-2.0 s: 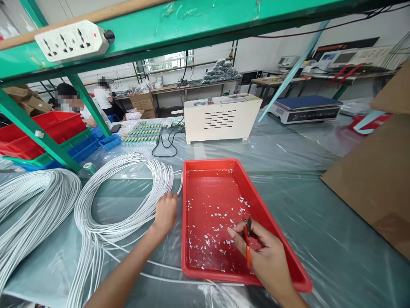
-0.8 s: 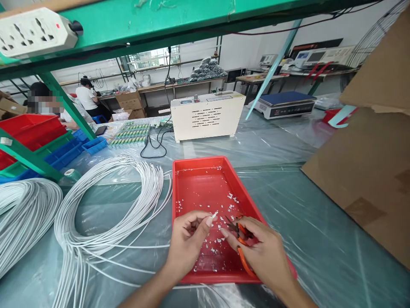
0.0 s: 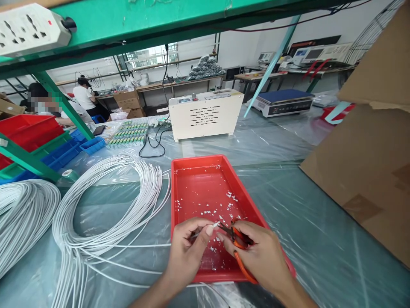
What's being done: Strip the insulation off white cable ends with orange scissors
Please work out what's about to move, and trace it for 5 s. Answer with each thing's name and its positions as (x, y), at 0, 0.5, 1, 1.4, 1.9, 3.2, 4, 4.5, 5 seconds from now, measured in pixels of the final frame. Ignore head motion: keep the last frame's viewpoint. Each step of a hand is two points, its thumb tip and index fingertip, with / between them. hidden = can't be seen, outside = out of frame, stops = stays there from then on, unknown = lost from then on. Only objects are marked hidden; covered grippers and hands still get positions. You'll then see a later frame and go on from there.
orange-handled scissors: (238, 242) (239, 243) (237, 245) (236, 243) (236, 243) (241, 247) (231, 251) hidden hidden
white cable: (194, 234) (195, 236) (188, 235) (191, 233) (192, 234) (189, 224) (181, 212) (177, 209) (176, 210)
left hand: (212, 227)/(219, 231) (216, 231)/(222, 235) (210, 239)/(219, 233) (212, 234)/(218, 237) (212, 229)/(219, 238) (204, 227)/(213, 233) (189, 216)/(197, 229) (182, 212)/(190, 224) (183, 213)/(193, 225)
right hand: (222, 235)/(246, 249) (224, 237)/(248, 251) (219, 238)/(248, 253) (221, 238)/(249, 251) (221, 237)/(246, 251) (219, 235)/(220, 243) (213, 253)/(218, 261) unknown

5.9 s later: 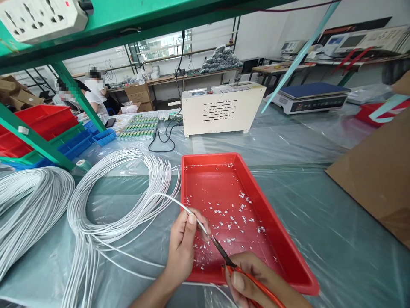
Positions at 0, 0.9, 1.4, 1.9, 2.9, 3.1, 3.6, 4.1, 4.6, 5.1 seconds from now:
orange-handled scissors: (231, 266) (230, 265) (230, 264) (229, 262) (229, 262) (228, 261) (227, 261) (237, 260) (240, 263) (245, 255)
white cable: (188, 210) (189, 211) (189, 212) (188, 209) (188, 212) (188, 212) (188, 212) (191, 210) (197, 216) (200, 219)
left hand: (194, 214)/(207, 224) (196, 217)/(209, 226) (197, 218)/(209, 227) (197, 213)/(207, 227) (196, 217)/(207, 229) (196, 216)/(206, 231) (198, 217)/(207, 231) (197, 213)/(206, 227) (209, 223)/(213, 240) (215, 227)/(219, 247)
right hand: (230, 274)/(236, 297) (228, 274)/(239, 302) (225, 267)/(235, 297) (223, 268)/(233, 291) (225, 268)/(234, 294) (224, 266)/(234, 296) (223, 264)/(232, 293) (221, 267)/(235, 277) (224, 252)/(223, 249) (223, 250)/(230, 259)

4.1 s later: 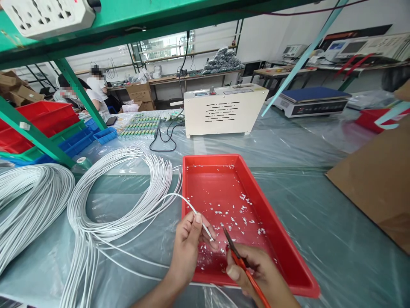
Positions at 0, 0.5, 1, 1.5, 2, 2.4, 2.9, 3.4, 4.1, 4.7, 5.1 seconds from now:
orange-handled scissors: (240, 261) (242, 263) (248, 256) (249, 253) (257, 243) (256, 241) (258, 253) (253, 258) (253, 259) (261, 256) (273, 252)
white cable: (193, 210) (199, 216) (203, 219) (204, 217) (204, 216) (202, 229) (198, 229) (198, 231) (198, 230) (197, 234) (215, 234)
left hand: (200, 213)/(208, 227) (212, 223)/(215, 240) (218, 227)/(221, 247) (218, 225)/(224, 246) (224, 237)/(228, 231) (230, 243)/(243, 247) (227, 241)/(235, 239) (225, 249)/(237, 241) (224, 245)/(235, 238) (228, 245)/(240, 239) (250, 255)/(255, 235)
right hand: (224, 267)/(237, 278) (226, 252)/(226, 250) (225, 251)/(232, 259) (228, 249)/(235, 264) (235, 241)/(239, 249) (236, 237)/(243, 254) (239, 247)/(238, 245) (252, 251)/(240, 248) (255, 250)/(239, 247) (252, 244)/(247, 246) (258, 238)/(254, 238)

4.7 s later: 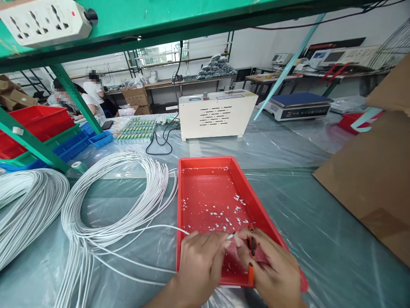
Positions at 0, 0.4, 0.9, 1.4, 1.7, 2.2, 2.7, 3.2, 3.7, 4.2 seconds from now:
orange-handled scissors: (251, 253) (262, 248) (258, 257) (250, 262) (247, 226) (251, 225) (260, 247) (258, 258) (257, 267) outside
white cable: (192, 234) (208, 234) (206, 230) (196, 224) (196, 226) (200, 227) (199, 225) (201, 224) (201, 222) outside
left hand: (221, 244)/(233, 238) (241, 253)/(246, 233) (223, 230)/(230, 226) (211, 222)/(216, 221) (209, 224)/(211, 221) (213, 226)/(215, 221) (210, 225)/(215, 232) (214, 226)/(216, 237) (216, 228)/(223, 234) outside
right hand: (243, 242)/(238, 244) (249, 236)/(245, 236) (243, 242)/(241, 248) (239, 251)/(233, 252) (250, 226)/(243, 223) (251, 224)/(243, 218) (239, 240)/(236, 238) (234, 245)/(233, 248) (241, 253)/(236, 256) outside

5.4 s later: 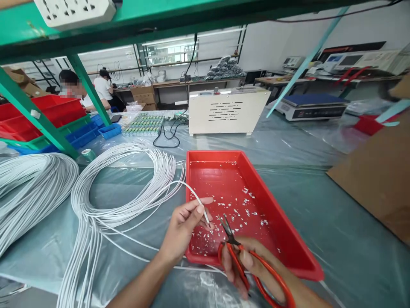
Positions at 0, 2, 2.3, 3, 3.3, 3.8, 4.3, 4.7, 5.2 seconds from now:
orange-handled scissors: (236, 250) hidden hidden (247, 252) (250, 254) (247, 258) (251, 242) (252, 248) (246, 254)
white cable: (197, 198) (192, 201) (192, 201) (197, 222) (198, 229) (200, 229) (200, 216) (199, 213) (205, 212)
left hand: (206, 206)/(213, 197) (202, 209)/(209, 214) (203, 209)/(210, 215) (215, 233)/(219, 234) (218, 238)/(223, 238) (224, 238)/(225, 238) (214, 220)/(220, 226) (212, 217)/(220, 219) (218, 222)/(221, 219)

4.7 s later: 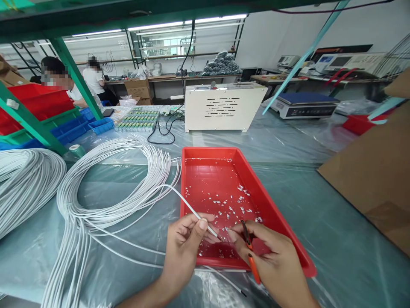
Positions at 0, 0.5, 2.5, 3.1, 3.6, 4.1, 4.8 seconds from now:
orange-handled scissors: (250, 250) (244, 257) hidden hidden (224, 267) (239, 260) (235, 262)
white cable: (195, 214) (201, 213) (188, 206) (189, 206) (191, 210) (194, 220) (196, 225)
left hand: (208, 219)/(216, 220) (215, 223)/(218, 220) (204, 217)/(193, 226) (205, 218)/(194, 226) (204, 219)/(196, 229) (215, 230)/(209, 242) (218, 235)/(217, 247)
right hand: (233, 236)/(232, 239) (231, 246)/(227, 247) unknown

